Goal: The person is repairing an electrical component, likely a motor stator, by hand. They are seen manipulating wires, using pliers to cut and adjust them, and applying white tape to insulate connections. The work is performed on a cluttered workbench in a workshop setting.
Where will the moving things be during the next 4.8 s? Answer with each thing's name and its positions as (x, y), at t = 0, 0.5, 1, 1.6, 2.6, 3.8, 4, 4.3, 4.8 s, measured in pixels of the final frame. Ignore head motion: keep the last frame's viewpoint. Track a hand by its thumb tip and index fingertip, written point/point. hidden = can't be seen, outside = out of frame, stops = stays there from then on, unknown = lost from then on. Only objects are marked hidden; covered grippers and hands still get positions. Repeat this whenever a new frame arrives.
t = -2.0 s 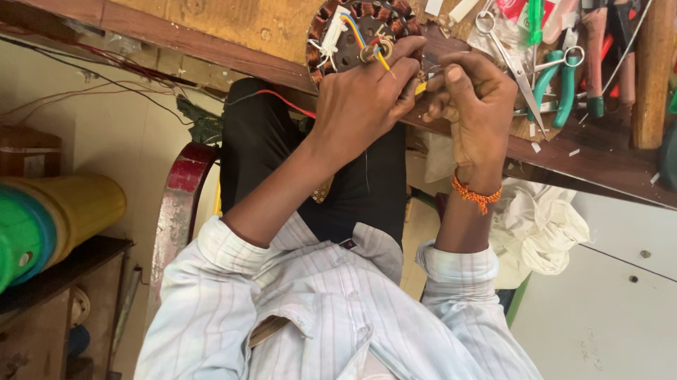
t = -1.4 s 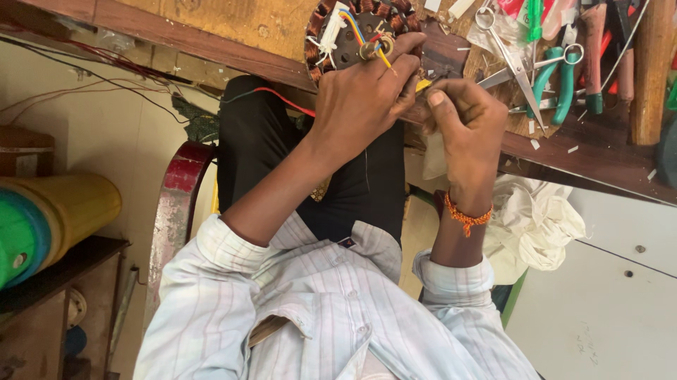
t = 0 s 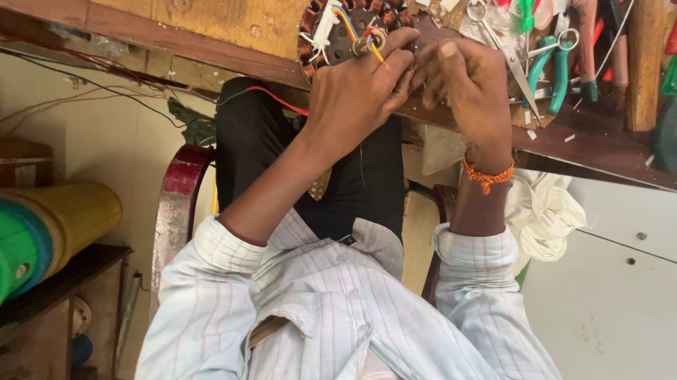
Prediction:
yellow test probe with red lead: (413, 84) (416, 84) (421, 88) (411, 110) stops
right hand: (442, 50)/(422, 64) (421, 69)/(425, 61) (432, 64)/(429, 55) (460, 46)/(440, 48) (444, 61)/(446, 34) (423, 61)/(419, 71) (449, 47)/(441, 32) (426, 73)/(424, 64) (442, 63)/(440, 41)

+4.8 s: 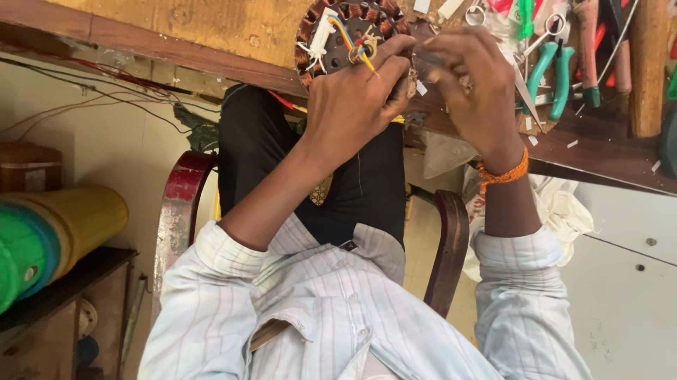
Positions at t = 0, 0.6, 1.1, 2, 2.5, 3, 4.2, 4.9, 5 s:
right hand: (435, 69)/(432, 47) (427, 62)/(433, 70) (429, 67)/(425, 80) (450, 55)/(436, 58) (419, 76)/(432, 76) (435, 73)/(436, 70) (424, 74)/(420, 92) (422, 76)/(427, 79) (427, 72)/(420, 99)

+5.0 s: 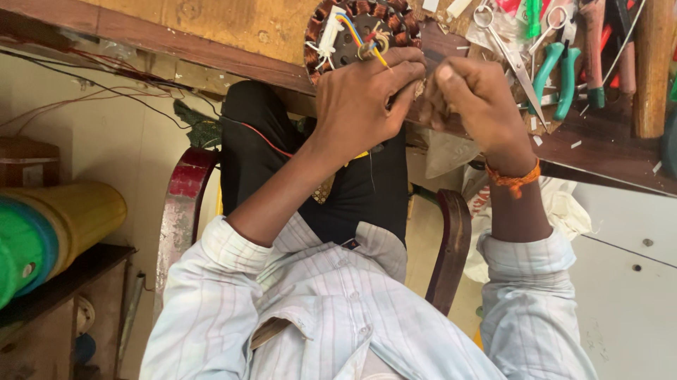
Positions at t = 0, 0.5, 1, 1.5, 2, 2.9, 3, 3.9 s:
right hand: (436, 71)/(428, 99) (430, 88)/(436, 77) (450, 67)/(445, 59) (436, 76)/(443, 67) (435, 80)/(440, 64) (457, 73)/(456, 53) (444, 84)/(443, 68) (459, 70)/(446, 71)

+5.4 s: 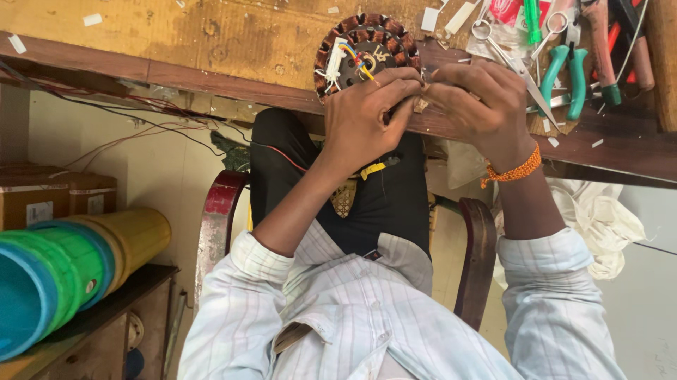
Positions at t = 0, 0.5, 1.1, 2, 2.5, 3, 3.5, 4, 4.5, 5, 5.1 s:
right hand: (431, 95)/(434, 89) (447, 73)/(431, 96) (432, 87)/(438, 83) (433, 87)/(430, 100) (428, 99)/(434, 91) (451, 74)/(441, 70) (432, 103)/(432, 86) (438, 86)/(423, 105) (434, 105)/(429, 89) stops

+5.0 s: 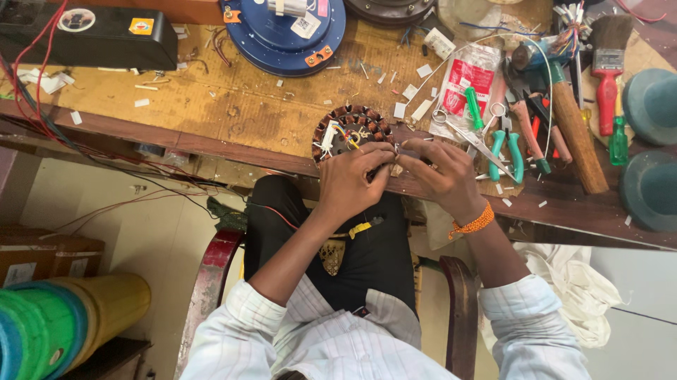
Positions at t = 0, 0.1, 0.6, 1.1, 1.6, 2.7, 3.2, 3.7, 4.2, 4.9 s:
right hand: (408, 168)/(400, 157) (408, 168)/(401, 157) (408, 156)/(401, 170) (409, 166)/(404, 156) (407, 157)/(399, 169) (410, 147)/(404, 169) (405, 167)/(404, 158) (419, 142)/(410, 147) (404, 177)/(404, 158) (488, 159)/(488, 141)

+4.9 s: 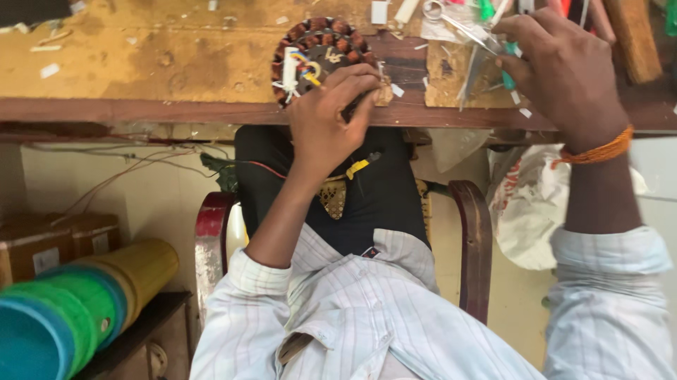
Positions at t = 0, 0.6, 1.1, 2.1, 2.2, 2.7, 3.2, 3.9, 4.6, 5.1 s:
copper-wound motor stator: (324, 66) (322, 67) (321, 70) (320, 66) (320, 66) (321, 67) (320, 67) (342, 73) (358, 78) (358, 78)
steel scissors: (482, 40) (472, 44) (449, 72) (404, 126) (404, 126) (407, 123) (410, 124) hidden hidden hidden
red and clear plastic packet: (465, 13) (465, 13) outside (471, 3) (471, 3) (471, 3) (471, 3) hidden hidden hidden
small green screwdriver: (486, 9) (486, 9) outside outside outside outside outside hidden hidden hidden
left hand: (374, 92)/(376, 83) (373, 93)/(376, 82) (374, 89)/(372, 79) (374, 93)/(372, 81) (373, 94)/(372, 81) (374, 96)/(372, 84) (374, 95)/(372, 83) (381, 105)/(369, 114) (174, 185)/(180, 180) (193, 176)/(196, 171)
right hand: (503, 57)/(503, 30) (517, 46)/(451, 37) (515, 8)/(509, 1) (415, 153)/(411, 124) (414, 152)/(410, 124) (415, 149)/(414, 119) (423, 150)/(418, 119) unknown

